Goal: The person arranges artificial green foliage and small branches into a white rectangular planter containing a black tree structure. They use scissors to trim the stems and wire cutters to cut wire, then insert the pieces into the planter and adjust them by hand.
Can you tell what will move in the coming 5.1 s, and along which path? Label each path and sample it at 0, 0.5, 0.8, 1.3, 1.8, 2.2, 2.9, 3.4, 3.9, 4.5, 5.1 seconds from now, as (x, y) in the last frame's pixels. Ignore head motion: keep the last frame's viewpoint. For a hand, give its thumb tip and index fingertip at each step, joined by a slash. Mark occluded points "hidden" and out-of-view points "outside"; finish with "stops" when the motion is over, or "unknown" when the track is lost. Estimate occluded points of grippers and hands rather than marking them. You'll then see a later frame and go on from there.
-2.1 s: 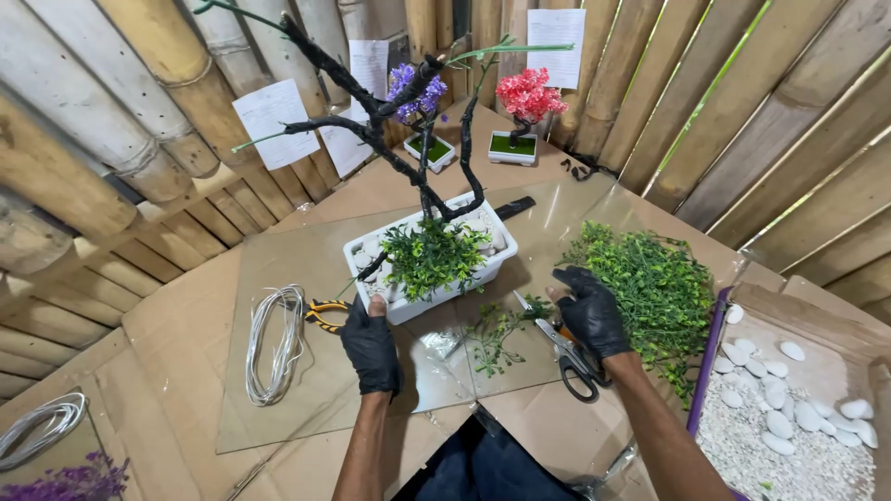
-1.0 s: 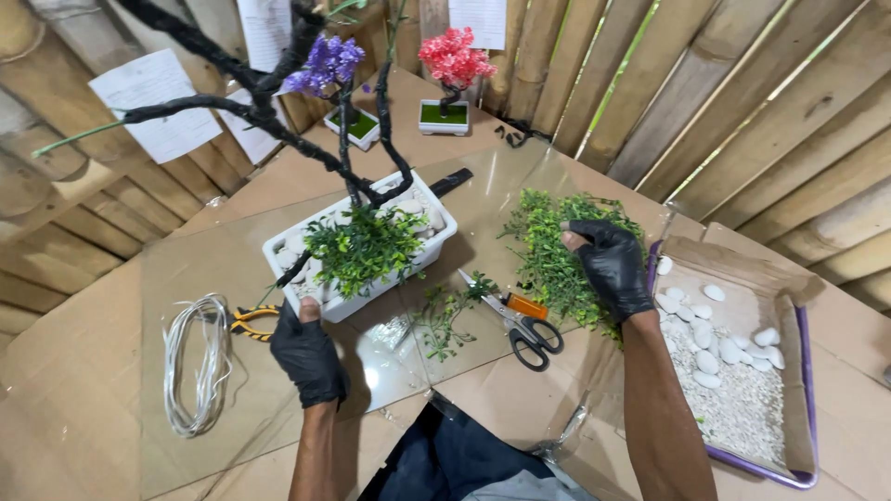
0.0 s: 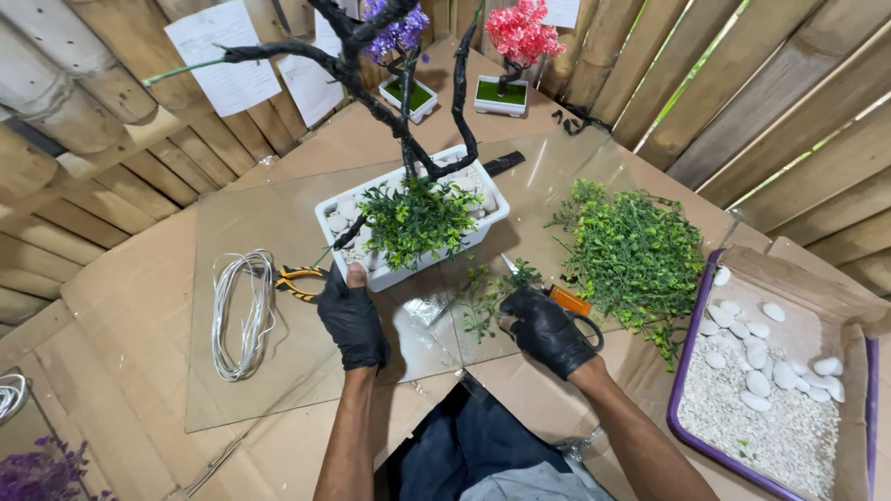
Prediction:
green artificial leaf sprig: (486, 302) (488, 279) (460, 294) (481, 276) (494, 267) (488, 280) (294, 316) (291, 262) (260, 255) (332, 170) (367, 194)
left hand: (355, 259)/(340, 252) (370, 326)/(353, 305) (429, 330)/(405, 295) (445, 300)/(452, 285) (471, 281)/(467, 277) (441, 298)/(445, 286) (276, 345)/(291, 338) (288, 301)/(301, 293) (299, 274)/(306, 264) (334, 212)/(332, 208) (367, 200)/(361, 199)
right hand: (501, 319)/(501, 311) (500, 304)/(502, 285) (480, 314)/(479, 296) (490, 298)/(493, 281) (481, 285)/(478, 282) (518, 286)/(510, 290) (431, 270)/(415, 243) (391, 239)/(369, 202) (395, 233)/(393, 212) stops

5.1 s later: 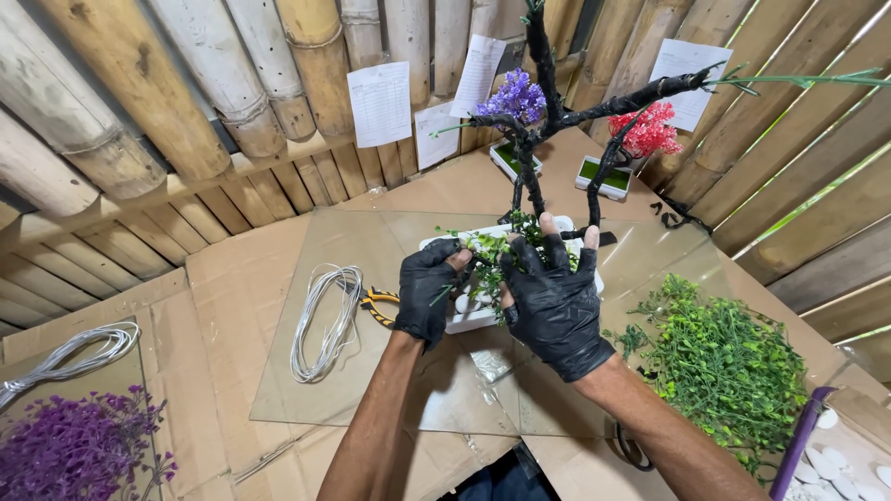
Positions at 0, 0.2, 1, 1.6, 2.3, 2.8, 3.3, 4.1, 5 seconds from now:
green artificial leaf sprig: (473, 242) (474, 242) (474, 222) (445, 221) (444, 217) (445, 218) (441, 220) (440, 224) (440, 229)
right hand: (505, 283)/(504, 265) (507, 282)/(508, 266) (509, 281)/(508, 266) (511, 283)/(508, 267) (510, 284)/(509, 267) (511, 284)/(509, 267) (508, 297)/(500, 278) (481, 257)/(483, 245) (479, 252)/(487, 251)

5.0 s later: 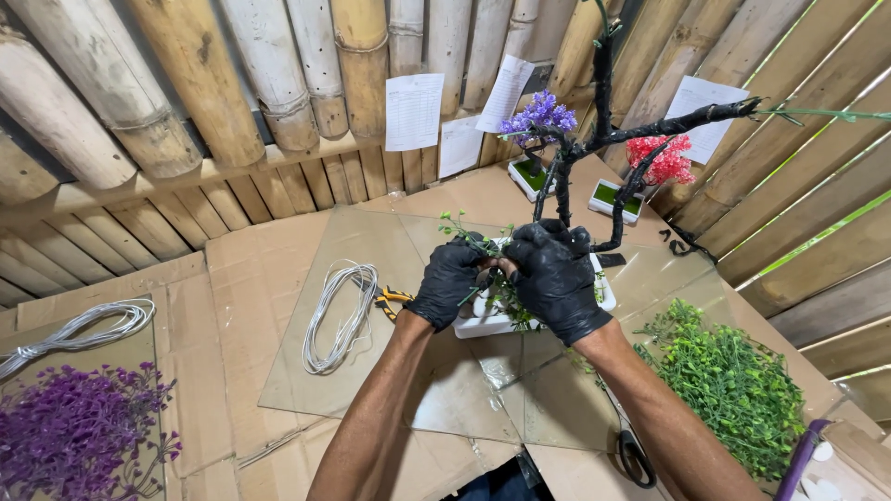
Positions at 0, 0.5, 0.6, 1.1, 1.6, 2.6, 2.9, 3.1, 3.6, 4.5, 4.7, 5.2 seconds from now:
green artificial leaf sprig: (465, 235) (469, 233) (472, 230) (486, 215) (489, 211) (492, 216) (493, 217) (496, 216) (461, 231) (471, 245) stops
left hand: (495, 260)/(495, 253) (496, 265)/(499, 257) (499, 265)/(500, 258) (500, 256)/(500, 252) (506, 258)/(506, 257) (504, 263)/(501, 265) (499, 259)/(500, 262) (500, 262)/(501, 263) (487, 266)/(491, 263) (494, 299)/(496, 276) (498, 301)/(497, 276) (512, 302)/(507, 277)
right hand: (502, 260)/(509, 260) (497, 264)/(509, 264) (496, 262)/(508, 264) (499, 259)/(510, 257) (500, 258)/(518, 255) (517, 264)/(526, 252) (519, 265)/(526, 261) (547, 280)/(548, 276) (619, 377)/(621, 370) (568, 415)/(569, 403) (566, 414)/(565, 406) (562, 413)/(561, 406)

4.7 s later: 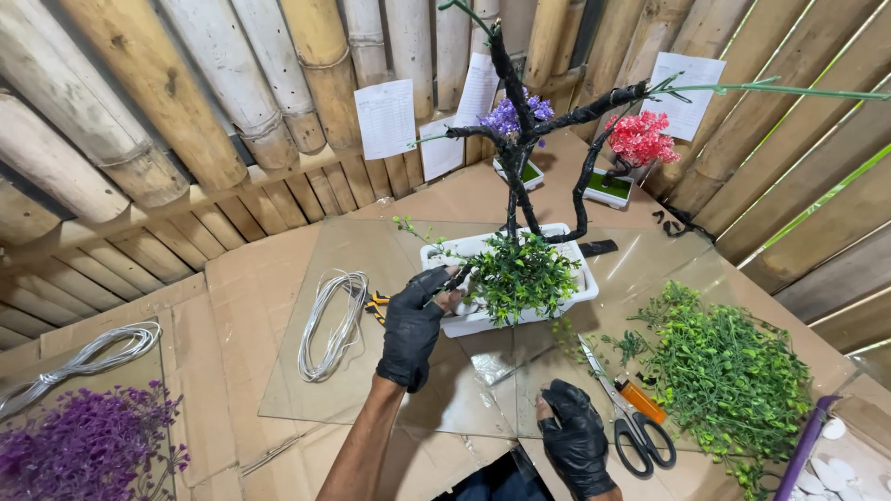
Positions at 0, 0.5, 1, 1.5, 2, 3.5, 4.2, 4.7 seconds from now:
green artificial leaf sprig: (564, 335) (564, 335) (564, 335) (564, 335) (564, 335) (564, 335) (576, 323) (630, 331)
left hand: (456, 292)/(454, 268) (464, 292)/(458, 268) (462, 290)/(458, 269) (462, 290)/(458, 268) (460, 289)/(454, 268) (466, 370)/(467, 359) (468, 374)/(472, 365) (473, 379)/(476, 368)
right hand: (544, 400)/(544, 392) (540, 399)/(540, 392) (539, 399)/(540, 391) (539, 399)/(541, 391) (539, 399)/(541, 391) (539, 387)/(539, 378) (577, 320)/(575, 319) (636, 302)/(628, 297)

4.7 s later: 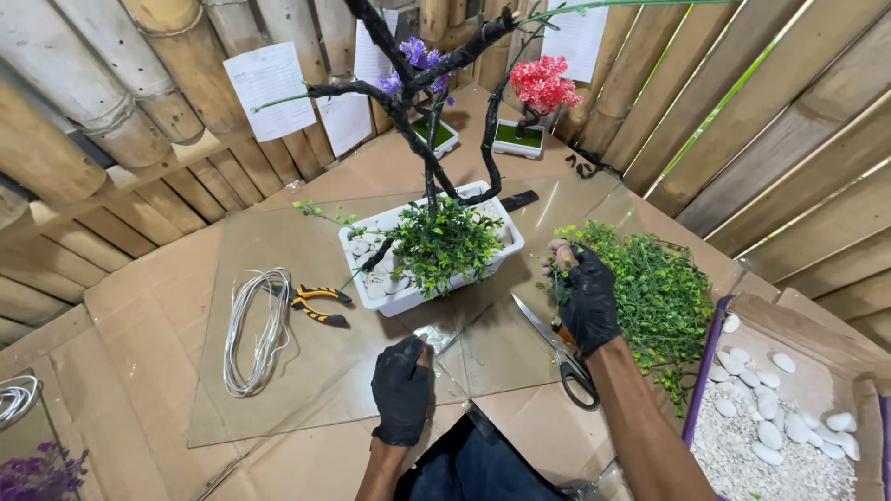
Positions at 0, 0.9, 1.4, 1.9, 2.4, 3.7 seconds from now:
green artificial leaf sprig: (560, 276) (480, 332) (408, 332) (384, 330) (375, 338) (339, 349)
left hand: (421, 354)/(421, 342) (489, 361)/(461, 388) (431, 343)/(439, 355) (426, 348)/(432, 343) (423, 351)/(422, 340) (387, 347)/(385, 328)
right hand: (560, 248)/(553, 244) (476, 325)/(454, 299) (456, 355)/(456, 336) (443, 351)/(443, 342) (437, 342)/(439, 333) (404, 337)/(395, 349)

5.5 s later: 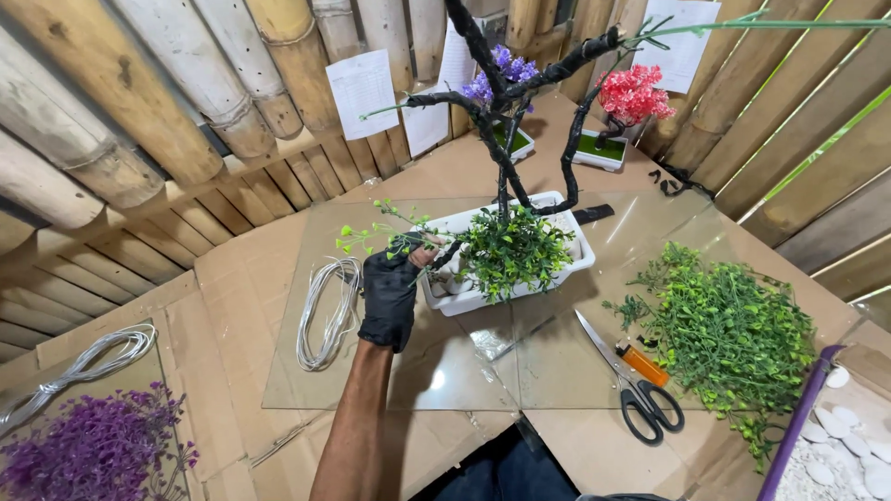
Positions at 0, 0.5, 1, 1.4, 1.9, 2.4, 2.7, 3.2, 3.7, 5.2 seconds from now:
green artificial leaf sprig: (373, 241) (377, 238) (373, 234) (373, 230) (384, 230) (393, 237) (399, 234) (402, 240) (408, 243) (431, 233)

